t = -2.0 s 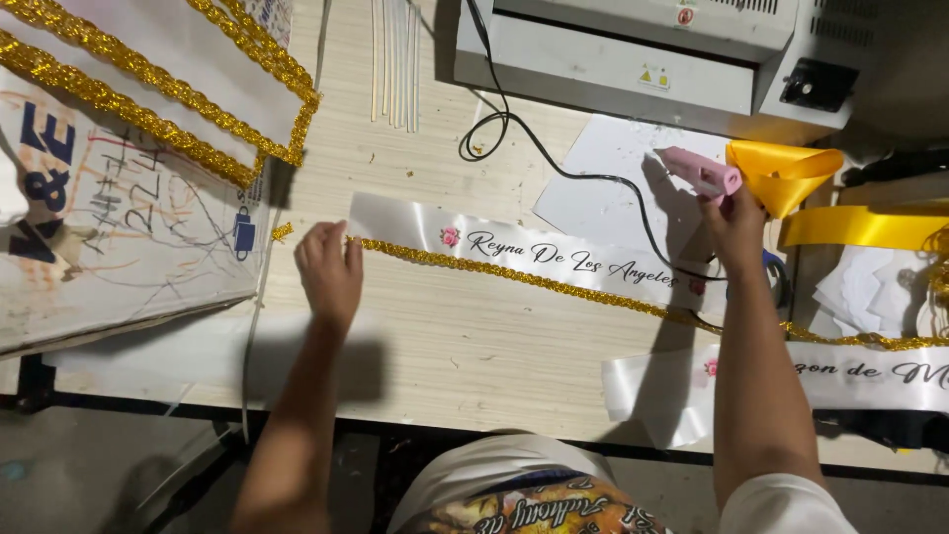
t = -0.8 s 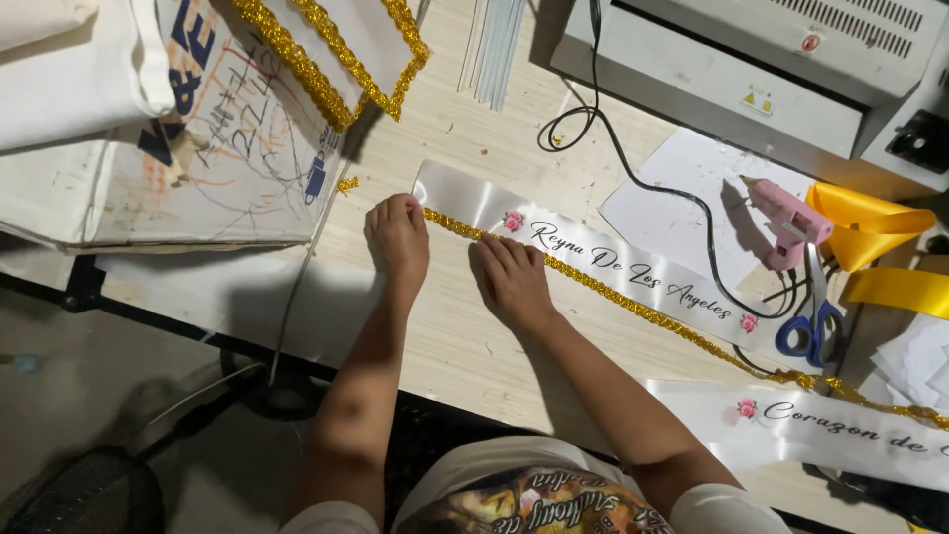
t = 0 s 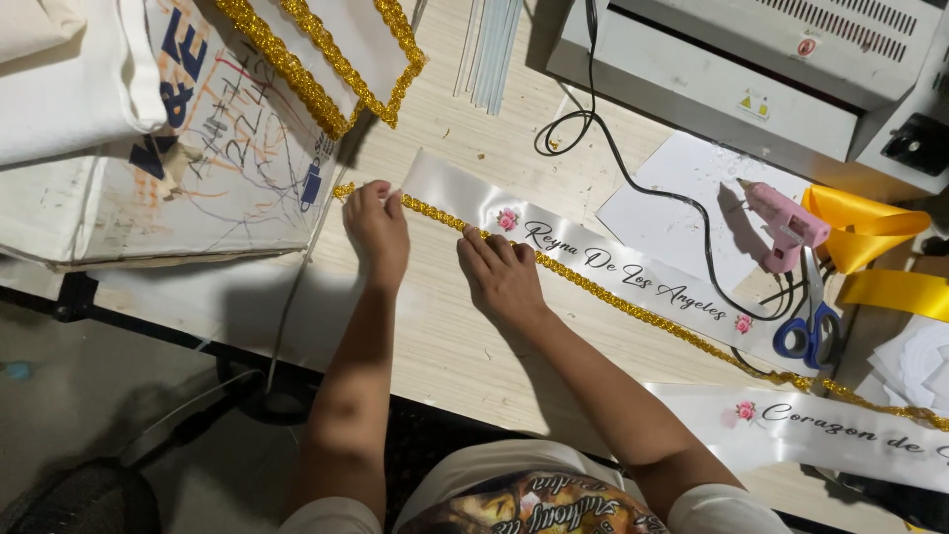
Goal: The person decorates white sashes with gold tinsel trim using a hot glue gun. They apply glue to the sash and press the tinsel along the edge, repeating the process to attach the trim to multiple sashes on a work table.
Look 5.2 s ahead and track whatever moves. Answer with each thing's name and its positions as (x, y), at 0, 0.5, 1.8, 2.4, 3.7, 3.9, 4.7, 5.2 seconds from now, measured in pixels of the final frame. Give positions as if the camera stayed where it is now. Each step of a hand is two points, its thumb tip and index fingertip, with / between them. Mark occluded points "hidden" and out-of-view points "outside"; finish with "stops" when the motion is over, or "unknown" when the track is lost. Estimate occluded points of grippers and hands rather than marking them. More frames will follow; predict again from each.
long gold tinsel trim: (593, 288) (596, 287) (598, 290) (607, 292) (500, 242) (620, 301) (594, 286) (597, 282)
left hand: (393, 194)/(387, 188) (440, 238)/(436, 218) (464, 234)/(464, 227) (460, 239)/(466, 226) (458, 239)/(462, 227) (457, 239)/(462, 227) (447, 238)/(458, 225) (423, 217)/(424, 206)
right hand: (469, 263)/(464, 238) (477, 265)/(471, 238) (498, 224)/(498, 216) (495, 227)/(488, 211) (511, 238)/(522, 194) (498, 236)/(513, 199) (466, 280)/(471, 241) (487, 272)/(497, 234)

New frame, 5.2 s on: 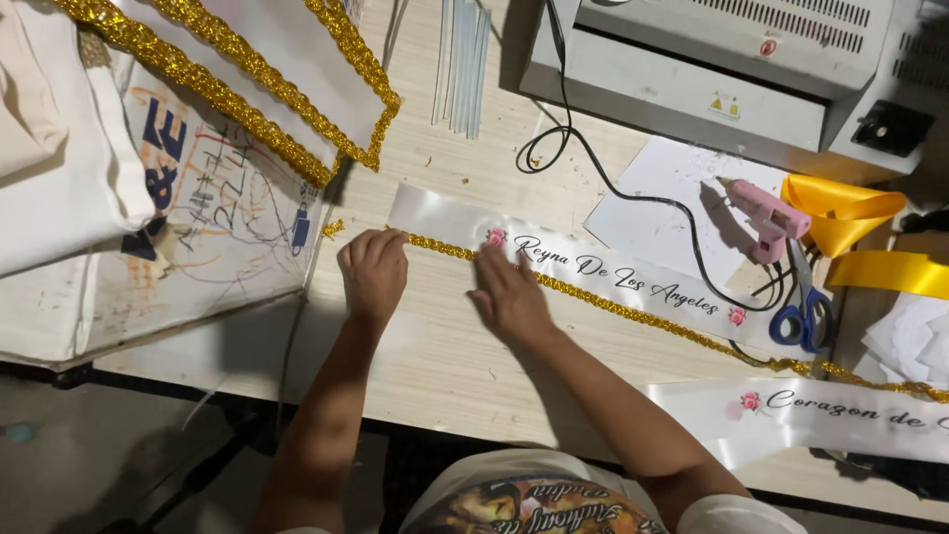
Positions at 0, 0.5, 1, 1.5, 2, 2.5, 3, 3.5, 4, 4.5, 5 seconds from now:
pink hot glue gun: (768, 214) (768, 214) (768, 214) (753, 232) (740, 222) (769, 222) (768, 228) (942, 208) (577, 244) (582, 247) (589, 236)
long gold tinsel trim: (578, 294) (586, 304) (559, 294) (579, 312) (577, 314) (573, 313) (586, 317) (572, 311) (559, 314) (557, 302) (544, 297)
left hand: (402, 246)/(402, 236) (414, 244)/(396, 242) (386, 229)/(382, 224) (542, 315)/(548, 294) (536, 308)/(548, 296) (537, 306)/(549, 295) (539, 308)/(546, 297) (495, 287)/(485, 295) (460, 276)/(460, 271) (458, 264)/(443, 254) (420, 258)/(424, 246)
right hand: (470, 294)/(476, 256) (484, 299)/(483, 264) (580, 305)/(587, 284) (736, 254)/(780, 242) (736, 240)/(755, 225) (756, 243)/(779, 231) (756, 248)/(779, 237) (880, 210)/(920, 191) (582, 265)/(577, 249) (589, 271)/(584, 257) (593, 260)/(591, 253)

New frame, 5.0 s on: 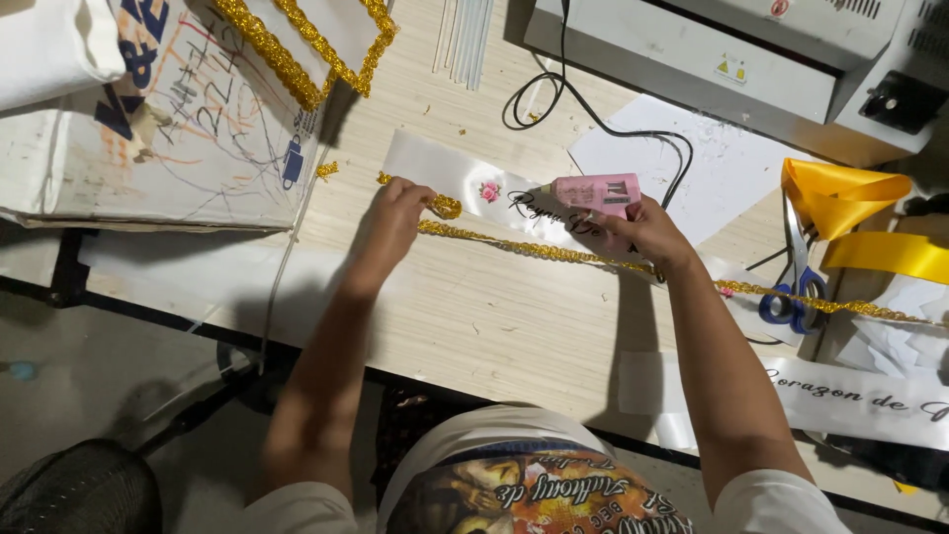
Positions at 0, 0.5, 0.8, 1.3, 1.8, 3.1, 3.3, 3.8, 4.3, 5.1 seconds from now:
pink hot glue gun: (598, 193) (671, 159) (729, 167) (741, 189) stops
long gold tinsel trim: (549, 252) (555, 249) (574, 251) (634, 264) (669, 267) (552, 368) (599, 360) (674, 345) (636, 321) (517, 318)
left hand: (426, 206)/(432, 194) (469, 235)/(473, 211) (504, 257)/(504, 239) (610, 276)/(624, 256) (764, 346)/(817, 311) unknown
right hand: (601, 221)/(599, 215) (662, 190)/(666, 171) (716, 191)/(724, 171) (827, 293)/(839, 275) (793, 355)/(797, 345) outside outside outside (884, 472)/(914, 443) (530, 263)/(523, 245)

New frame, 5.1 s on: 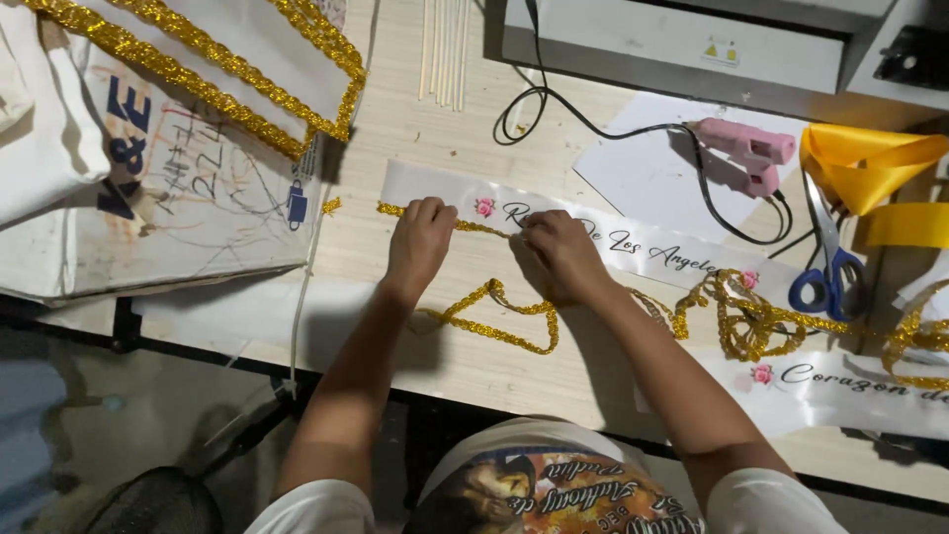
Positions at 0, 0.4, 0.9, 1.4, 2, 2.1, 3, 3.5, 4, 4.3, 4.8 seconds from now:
pink hot glue gun: (749, 148) (749, 148) (749, 148) (749, 148) (749, 148) (749, 148) (749, 148) (743, 143) (748, 112) (563, 153) (505, 174)
long gold tinsel trim: (526, 309) (523, 307) (522, 303) (523, 293) (508, 314) (511, 313) (535, 271) (540, 267) (534, 266) (527, 264) (521, 267)
white "Reyna De Los Angeles" sash: (605, 237) (605, 237) (599, 233) (596, 232) (554, 222) stops
left hand: (449, 223)/(452, 213) (453, 228)/(445, 217) (412, 200)/(393, 196) (399, 180)/(367, 159) (448, 210)/(450, 197) (457, 220)/(461, 205) (470, 222)/(465, 214) (464, 216)/(460, 210) (452, 208)/(460, 203) (441, 201)/(451, 199) (443, 200)/(447, 196)
right hand: (533, 254)/(524, 237) (520, 245)/(523, 237) (524, 242)/(529, 232) (519, 231)/(529, 223) (512, 227)/(521, 221) (511, 228)/(518, 224) (638, 204)/(683, 198) (760, 165)/(775, 138) (737, 155)/(752, 119) (580, 177)/(571, 162) (515, 187)/(519, 180)

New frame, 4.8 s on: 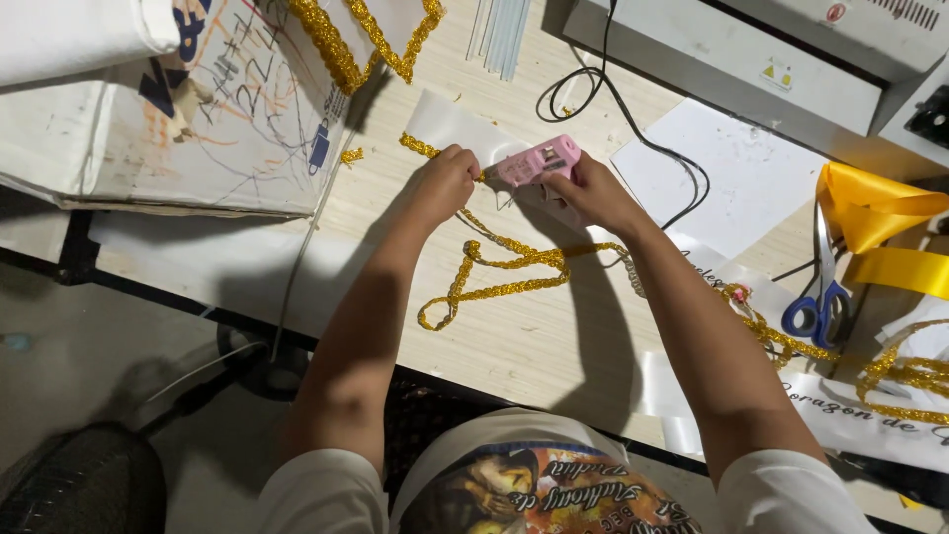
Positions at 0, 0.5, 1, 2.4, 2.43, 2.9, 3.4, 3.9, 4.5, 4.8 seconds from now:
pink hot glue gun: (537, 162) (530, 160) (526, 157) (523, 154) (523, 154) (526, 159) (546, 169) (563, 175) (591, 189) (600, 195)
right hand: (547, 176)/(548, 171) (538, 177)/(544, 173) (531, 175)/(540, 171) (530, 173)/(539, 170) (530, 172)/(539, 169) (533, 176)/(540, 174) (552, 184)/(560, 185) (568, 190)/(575, 195) (593, 205)/(599, 210) (604, 210)/(604, 213)

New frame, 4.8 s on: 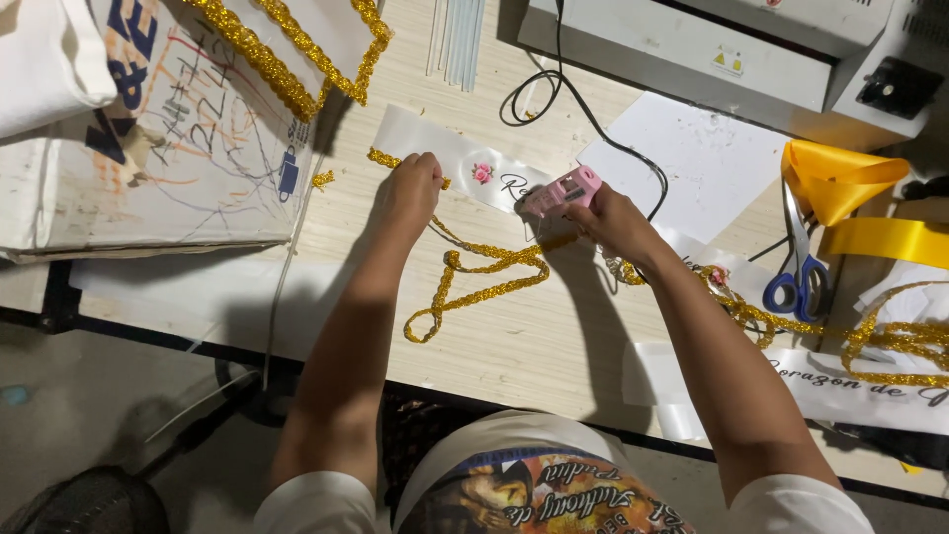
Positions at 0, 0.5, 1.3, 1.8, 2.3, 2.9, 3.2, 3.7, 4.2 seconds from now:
pink hot glue gun: (562, 193) (577, 204) (753, 164) (744, 166) stops
long gold tinsel trim: (516, 258) (520, 261) (522, 262) (520, 259) (525, 263) (535, 268) (558, 265) (584, 253) (527, 225)
white "Reyna De Los Angeles" sash: (560, 225) (560, 225) (560, 225) (560, 225) (570, 216) stops
left hand: (439, 179)/(434, 180) (439, 180)/(434, 178) (445, 189)/(438, 181) (443, 188)/(428, 183) (440, 183)/(424, 188) (428, 185)/(425, 182) (423, 196)/(430, 184) (415, 207)/(440, 184) (410, 209)/(440, 188)
right hand: (570, 206)/(572, 209) (584, 218)/(590, 216) (735, 185)/(751, 170) (654, 254)/(668, 244) (438, 232)/(442, 224) (449, 238)/(457, 228) (479, 234)/(483, 224) (514, 233)/(518, 226) (542, 225)/(546, 222)

